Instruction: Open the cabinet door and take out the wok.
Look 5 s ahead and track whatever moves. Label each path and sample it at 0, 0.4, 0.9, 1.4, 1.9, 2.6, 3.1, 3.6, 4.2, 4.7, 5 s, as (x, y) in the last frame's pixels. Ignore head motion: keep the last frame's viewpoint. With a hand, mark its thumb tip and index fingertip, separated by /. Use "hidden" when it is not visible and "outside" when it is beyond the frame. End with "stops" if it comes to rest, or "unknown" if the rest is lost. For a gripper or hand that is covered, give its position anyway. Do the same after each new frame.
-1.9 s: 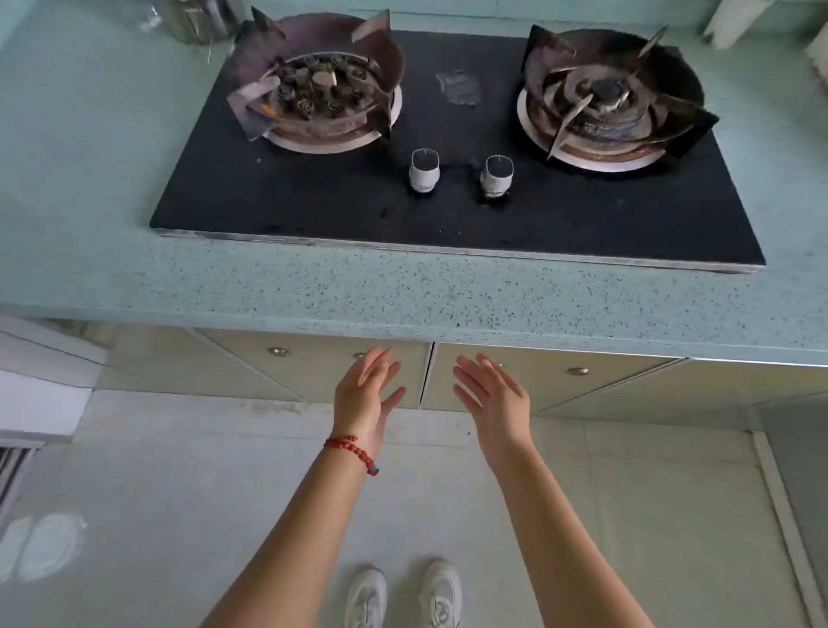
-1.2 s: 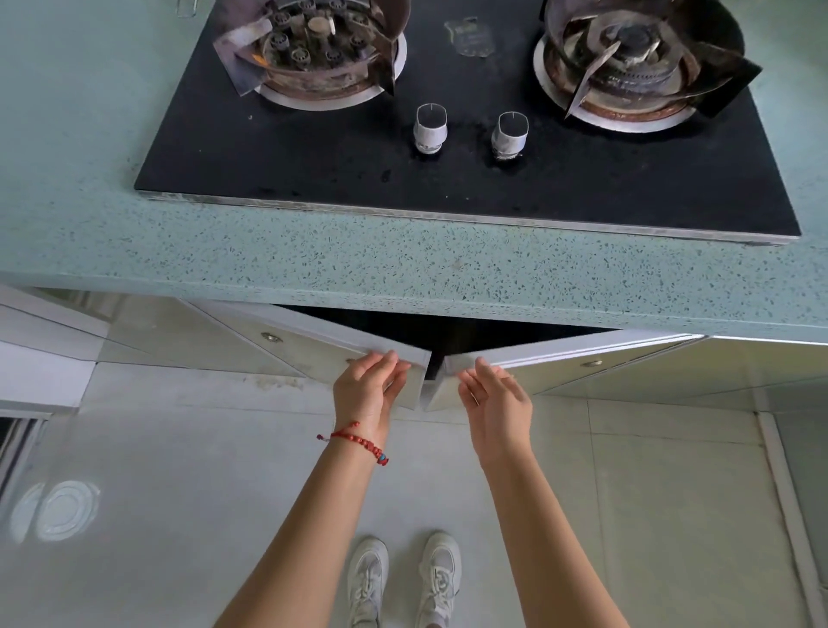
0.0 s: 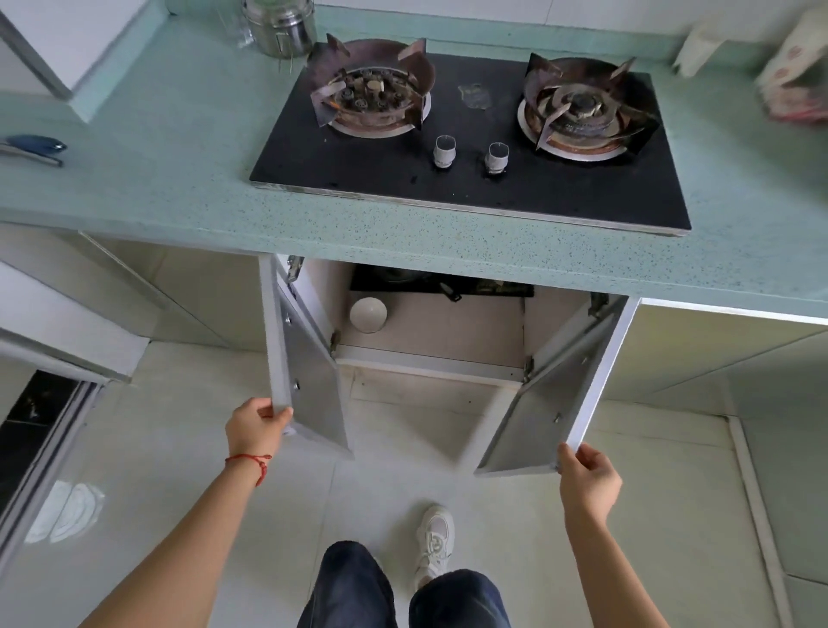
glossy cabinet door with silver trim: (304, 363) (290, 363) (314, 345) stops
glossy cabinet door with silver trim: (569, 395) (573, 406) (483, 342) stops
black wok with long handle: (404, 274) (404, 274) (404, 274) (404, 274) (404, 274) (404, 274) (407, 266) (408, 274) (407, 280) (415, 286) (416, 292)
left hand: (290, 407)/(282, 408) (232, 426)/(223, 440) (320, 465)/(315, 434) (403, 394)/(386, 401) (426, 339)/(410, 342) (426, 325)/(419, 315) (418, 317)/(410, 306) (421, 306)/(422, 314) (425, 306)/(424, 315) (429, 323)/(426, 332) (431, 335)/(429, 345)
right hand: (565, 445)/(566, 446) (603, 485)/(596, 497) (500, 491)/(531, 467) (513, 416)/(526, 404) (488, 343)/(496, 348) (458, 323)/(467, 316) (441, 294)/(449, 292) (421, 311)/(427, 316) (417, 321)/(417, 323) (419, 338)/(420, 340) (421, 352)/(423, 353)

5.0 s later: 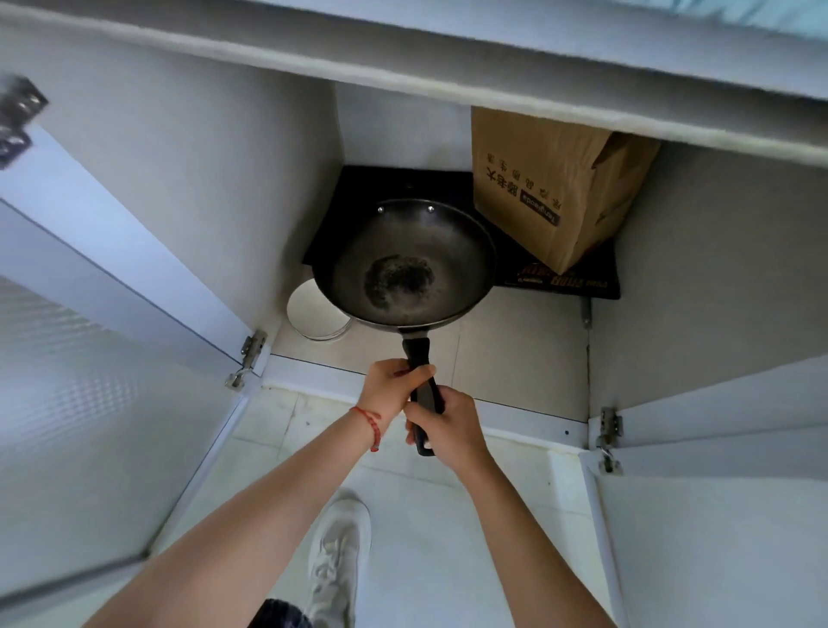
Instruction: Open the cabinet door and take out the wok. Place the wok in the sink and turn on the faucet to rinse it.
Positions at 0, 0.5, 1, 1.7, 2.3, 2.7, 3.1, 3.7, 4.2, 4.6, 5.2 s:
black wok with long handle: (405, 265) (405, 324) hidden hidden hidden hidden hidden hidden hidden hidden hidden
left hand: (433, 365)/(425, 385) (447, 502)/(427, 539) unknown
right hand: (407, 405)/(409, 410) (414, 607)/outside unknown

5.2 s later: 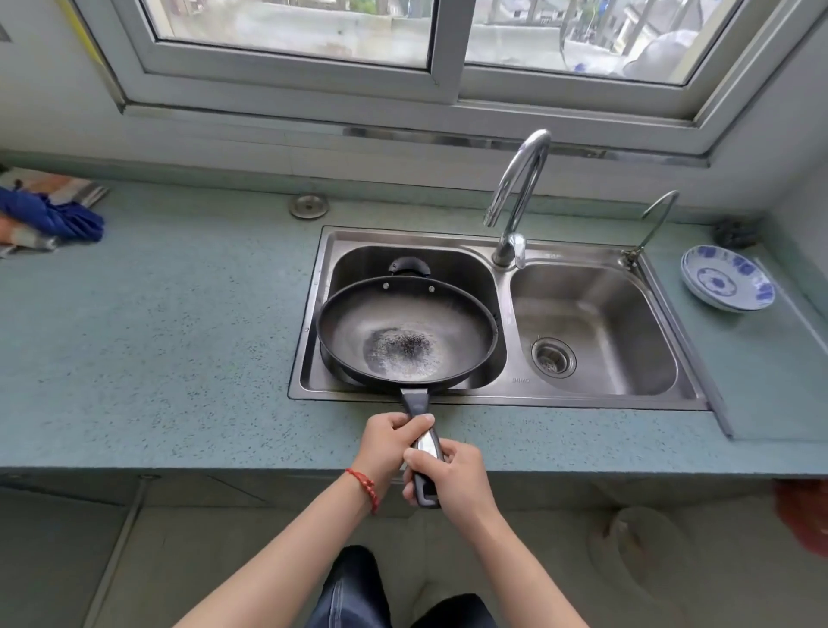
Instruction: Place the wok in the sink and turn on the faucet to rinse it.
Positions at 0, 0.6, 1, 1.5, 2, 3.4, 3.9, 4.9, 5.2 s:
black wok with long handle: (408, 331) (408, 329) (401, 335) (426, 324) (444, 314) (431, 322) (413, 327) (414, 309) (408, 305)
chrome faucet lever: (511, 251) (511, 251) (511, 251) (511, 251) (516, 249) (526, 244) stops
left hand: (431, 417)/(412, 435) (430, 405)/(418, 419) (423, 396)/(416, 407) (426, 399)/(418, 411) (430, 396)/(420, 406) (424, 382)/(417, 403) (416, 383)/(422, 397) (454, 409)/(447, 411) (448, 409)/(448, 410)
right hand: (406, 456)/(408, 466) (399, 433)/(401, 443) (393, 401)/(393, 416) (468, 351)/(463, 358) (515, 258)/(508, 268) (501, 295)/(494, 303) (388, 398)/(399, 409) (425, 442)/(429, 440) (421, 443)/(426, 446)

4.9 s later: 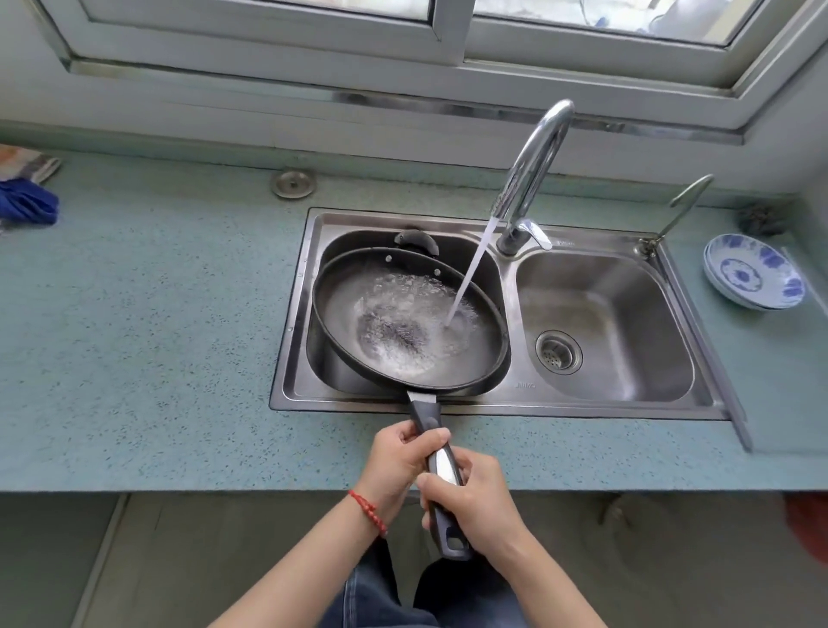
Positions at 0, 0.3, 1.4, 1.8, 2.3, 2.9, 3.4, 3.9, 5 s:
black wok with long handle: (410, 320) (403, 316) (391, 281) (386, 253) (413, 273) (433, 312) (471, 312) (469, 311) (446, 316)
left hand: (455, 435)/(447, 435) (449, 437)/(448, 435) (464, 410)/(459, 408) (486, 402)/(471, 394) (467, 408)/(454, 410) (471, 412)/(460, 417) (501, 406)/(494, 409) (502, 402)/(495, 405) (505, 400)/(504, 401)
right hand: (422, 483)/(427, 479) (418, 484)/(423, 487) (458, 476)/(449, 474) (485, 472)/(454, 450) (455, 472)/(456, 478) (454, 478)/(457, 484) (484, 464)/(487, 470) (486, 460)/(487, 466) (497, 448)/(494, 454)

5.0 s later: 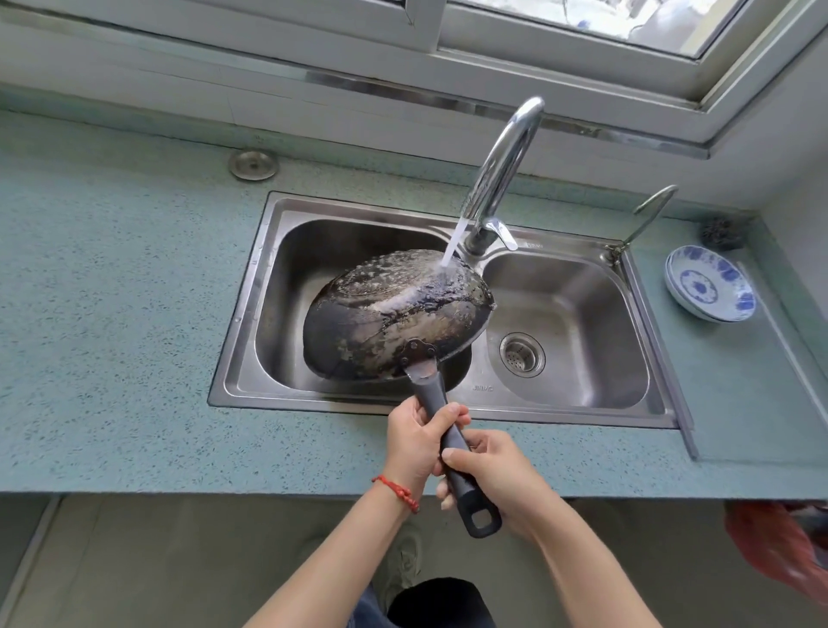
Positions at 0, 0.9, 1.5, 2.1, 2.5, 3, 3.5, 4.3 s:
black wok with long handle: (399, 315) (405, 308) (379, 300) (398, 308) (382, 299) (355, 300) (354, 289) (355, 279)
left hand: (455, 404)/(454, 405) (449, 387)/(453, 389) (448, 383)/(442, 384) (437, 385)/(444, 389) (444, 390)/(444, 389) (437, 388)/(447, 409) (453, 389)/(455, 406) (440, 400)/(444, 399)
right hand: (443, 455)/(437, 462) (443, 434)/(435, 441) (436, 423)/(425, 430) (429, 433)/(421, 443) (434, 436)/(426, 439) (422, 447)/(426, 457) (439, 438)/(452, 458) (423, 463)/(426, 465)

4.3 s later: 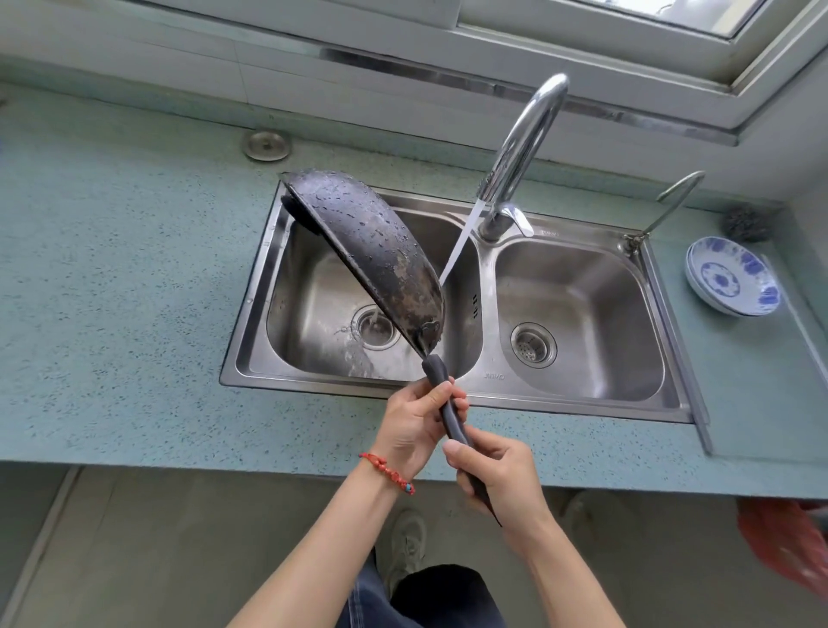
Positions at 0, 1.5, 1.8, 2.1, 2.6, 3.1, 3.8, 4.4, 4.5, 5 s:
black wok with long handle: (369, 259) (390, 285) (411, 290) (409, 305) (391, 317) (384, 314) (384, 312) (410, 306) stops
left hand: (452, 384)/(456, 384) (440, 392)/(442, 403) (442, 399)/(446, 414) (433, 411)/(438, 428) (414, 406)/(419, 421) (407, 390)/(399, 403) (402, 391)/(397, 400) (401, 388)/(405, 399) (402, 390)/(404, 398) (408, 389)/(401, 397)
right hand: (434, 447)/(437, 449) (426, 445)/(422, 474) (424, 452)/(410, 482) (412, 462)/(393, 503) (392, 447)/(372, 485) (381, 414)/(373, 437) (399, 398)/(397, 411) (523, 256)/(519, 264) (529, 238)/(526, 248) (519, 238)/(515, 245)

